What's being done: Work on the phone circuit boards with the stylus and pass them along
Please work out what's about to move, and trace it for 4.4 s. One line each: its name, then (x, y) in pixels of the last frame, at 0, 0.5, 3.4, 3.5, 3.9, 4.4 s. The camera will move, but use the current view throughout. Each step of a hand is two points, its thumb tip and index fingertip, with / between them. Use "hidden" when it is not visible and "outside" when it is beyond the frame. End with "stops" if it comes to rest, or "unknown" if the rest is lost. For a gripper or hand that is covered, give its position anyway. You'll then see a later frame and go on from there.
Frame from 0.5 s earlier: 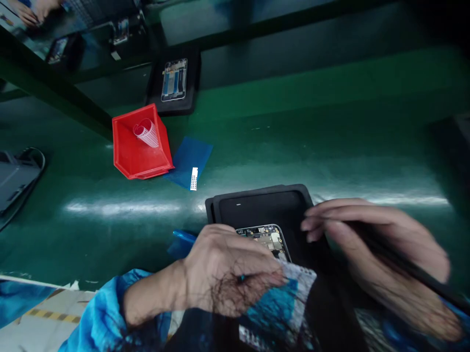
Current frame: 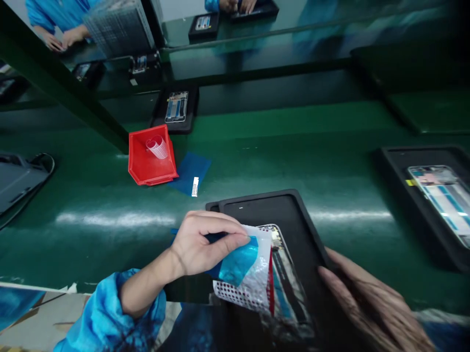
black stylus: (327, 152) (319, 109) hidden (315, 236) (308, 230) (309, 234)
bundle of sticker sheets with blue film: (245, 266) (248, 276) (259, 264) (258, 267) (260, 269) (261, 274)
black tray with phone board: (268, 173) (274, 120) (239, 118) stops
left hand: (256, 239)/(252, 246) (256, 255)/(254, 258) (258, 241)/(252, 252) (260, 244)/(254, 255) (262, 248)/(257, 260) (259, 255)/(258, 264)

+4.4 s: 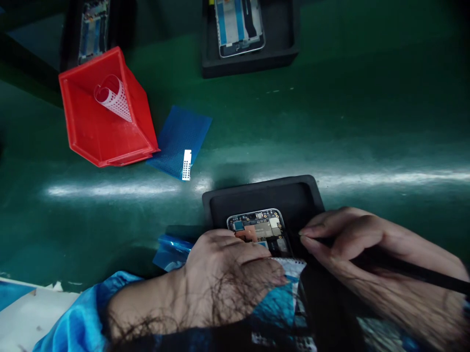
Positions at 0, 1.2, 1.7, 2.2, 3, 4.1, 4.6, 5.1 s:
black stylus: (389, 263) (430, 309) hidden hidden (376, 235) (370, 252) (377, 236) (382, 227)
bundle of sticker sheets with blue film: (281, 301) (283, 302) (281, 301) (281, 300) (282, 300) (281, 301) (239, 263) (263, 288)
black tray with phone board: (267, 258) (267, 258) (267, 258) (267, 258) (267, 258) (267, 258) (307, 214) (378, 136)
left hand: (278, 272)/(275, 281) (285, 275)/(276, 282) (287, 276)/(278, 279) (283, 272)/(277, 277) (279, 279)/(271, 283) (281, 277)/(275, 281) (240, 215)/(240, 223) (275, 263)/(270, 266)
right hand: (303, 238)/(338, 265) (326, 279)/(388, 325) unknown

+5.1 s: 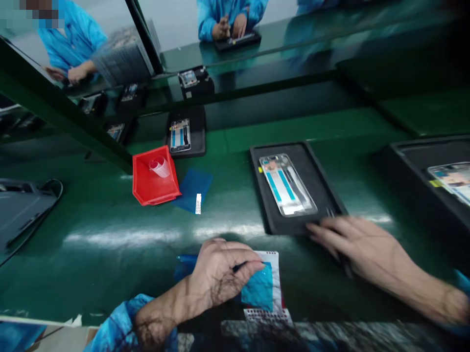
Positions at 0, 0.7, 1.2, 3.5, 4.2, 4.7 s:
black stylus: (339, 244) hidden hidden (337, 238) (334, 246) (331, 272)
bundle of sticker sheets with blue film: (261, 284) (253, 272) (267, 295) hidden (275, 297) (272, 295)
black tray with phone board: (294, 186) (210, 124) stops
black tray with phone board: (444, 184) (439, 188) hidden (270, 267) stops
left hand: (265, 262)/(264, 268) (251, 248)/(251, 258) (272, 272)/(266, 274) unknown
right hand: (303, 231)/(304, 225) (396, 134)/(412, 122) unknown

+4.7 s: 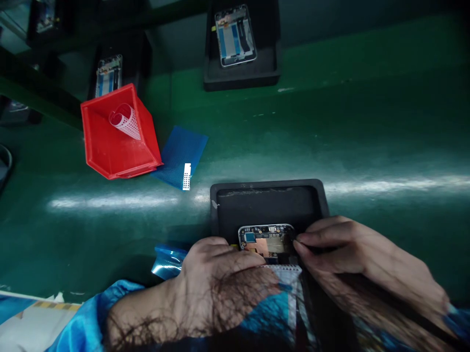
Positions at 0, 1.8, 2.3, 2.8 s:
black stylus: (371, 291) hidden outside (462, 90)
bundle of sticker sheets with blue film: (273, 308) hidden (265, 302) (266, 304)
black tray with phone board: (272, 264) hidden (354, 53) (327, 28)

